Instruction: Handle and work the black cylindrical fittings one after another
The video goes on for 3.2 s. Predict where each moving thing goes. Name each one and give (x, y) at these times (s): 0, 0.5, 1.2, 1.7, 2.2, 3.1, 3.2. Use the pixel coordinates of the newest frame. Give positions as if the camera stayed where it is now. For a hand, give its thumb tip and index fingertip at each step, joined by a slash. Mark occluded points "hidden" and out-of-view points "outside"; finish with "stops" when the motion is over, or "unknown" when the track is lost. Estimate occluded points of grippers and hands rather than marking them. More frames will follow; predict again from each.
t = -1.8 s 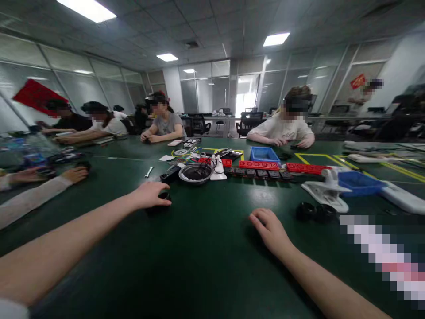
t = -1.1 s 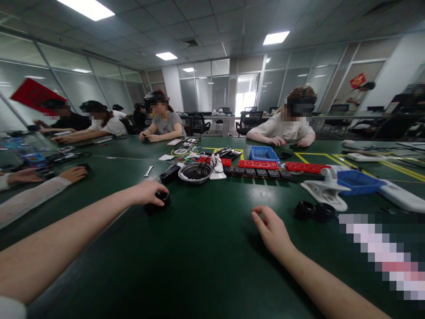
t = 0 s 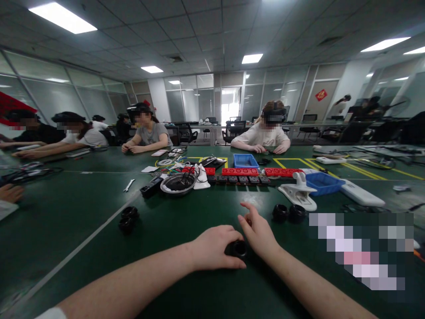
left hand: (246, 271)/(245, 246) (245, 279)/(243, 231) (240, 266)/(243, 239) (242, 266)/(243, 243) (238, 268)/(239, 238) (235, 261)/(240, 240) (235, 262)/(239, 242)
right hand: (241, 215)/(239, 204) (244, 211)/(237, 208) (257, 261)/(236, 226) (242, 266)/(239, 255) (239, 269)/(231, 241) (242, 259)/(236, 247) (241, 260)/(238, 248)

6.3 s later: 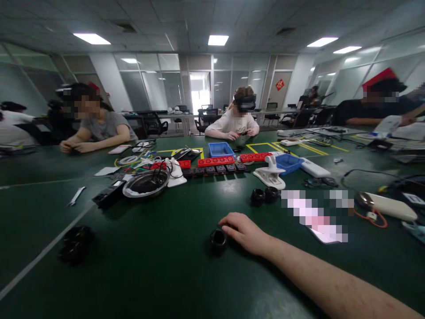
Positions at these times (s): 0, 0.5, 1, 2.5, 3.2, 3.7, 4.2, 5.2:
right hand: (222, 228)/(219, 228) (222, 229)/(219, 230) (225, 224)/(219, 225) (223, 258)/(224, 240) (226, 230)/(218, 223) (220, 233)/(217, 228) (222, 241)/(216, 221) (219, 247)/(221, 236)

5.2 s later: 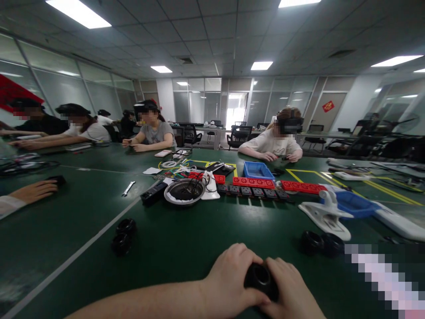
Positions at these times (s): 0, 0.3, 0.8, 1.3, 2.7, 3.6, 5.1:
black cylindrical fitting: (260, 277) (260, 280) (260, 278) (261, 287) (258, 283) (262, 287) (263, 288)
left hand: (270, 309)/(261, 267) (265, 310)/(270, 263) (265, 303)/(259, 266) outside/(264, 277) (263, 313)/(264, 273) (265, 318)/(269, 275) outside/(266, 280)
right hand: (257, 297)/(260, 281) (266, 306)/(255, 276) (255, 301)/(257, 278) (261, 315)/(266, 293) (267, 306)/(256, 287) (266, 314)/(260, 292) (272, 315)/(265, 299)

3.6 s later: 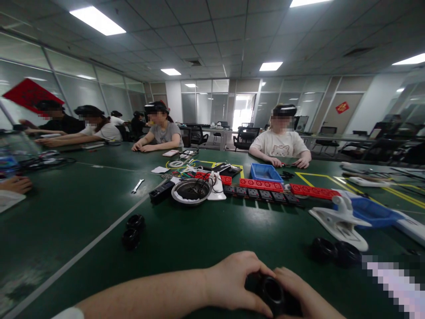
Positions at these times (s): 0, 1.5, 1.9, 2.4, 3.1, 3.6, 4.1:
left hand: outside/(278, 281) outside/(275, 286) outside/(270, 278) outside/(275, 285) outside/(280, 282) (279, 313)/(267, 272) outside/(271, 279)
right hand: outside/(268, 298) outside/(273, 305) unknown

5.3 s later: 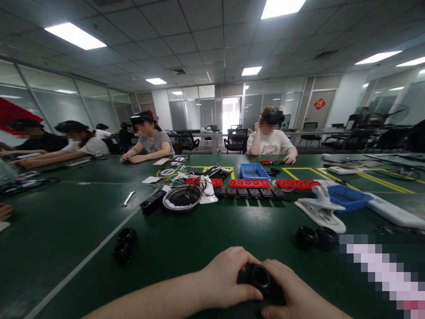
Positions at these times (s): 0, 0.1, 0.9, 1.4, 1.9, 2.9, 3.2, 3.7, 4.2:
black cylindrical fitting: (259, 278) (260, 280) (259, 279) (260, 275) (261, 282) (260, 287) (259, 288) (261, 290) (259, 283)
left hand: (262, 302)/(261, 270) (261, 304)/(263, 269) (259, 304)/(263, 270) (262, 298)/(256, 266) (260, 306)/(265, 274) (266, 315)/(255, 276) outside/(261, 272) outside/(264, 280) (265, 316)/(269, 272)
right hand: (265, 312)/(252, 278) (273, 308)/(257, 284) (272, 304)/(259, 286) (253, 292)/(263, 281) (270, 311)/(264, 290) outside/(261, 290) outside/(254, 283) (263, 317)/(261, 289) (275, 313)/(255, 284)

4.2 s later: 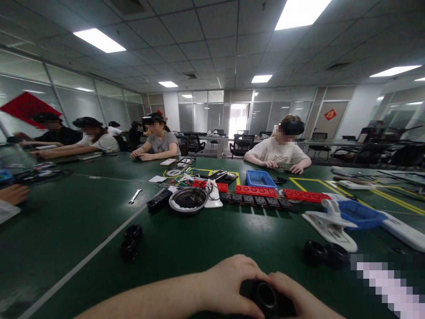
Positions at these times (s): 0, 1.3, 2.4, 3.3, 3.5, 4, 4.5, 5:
left hand: outside/(277, 286) outside/(264, 288) outside/(269, 284) outside/(272, 286) outside/(273, 291) outside/(271, 283) outside/(265, 283) outside/(273, 292)
right hand: outside/(260, 296) outside/(264, 303) outside/(258, 296) outside/(263, 301) outside/(268, 302) outside/(259, 289) (261, 315)/(266, 299) outside/(267, 307)

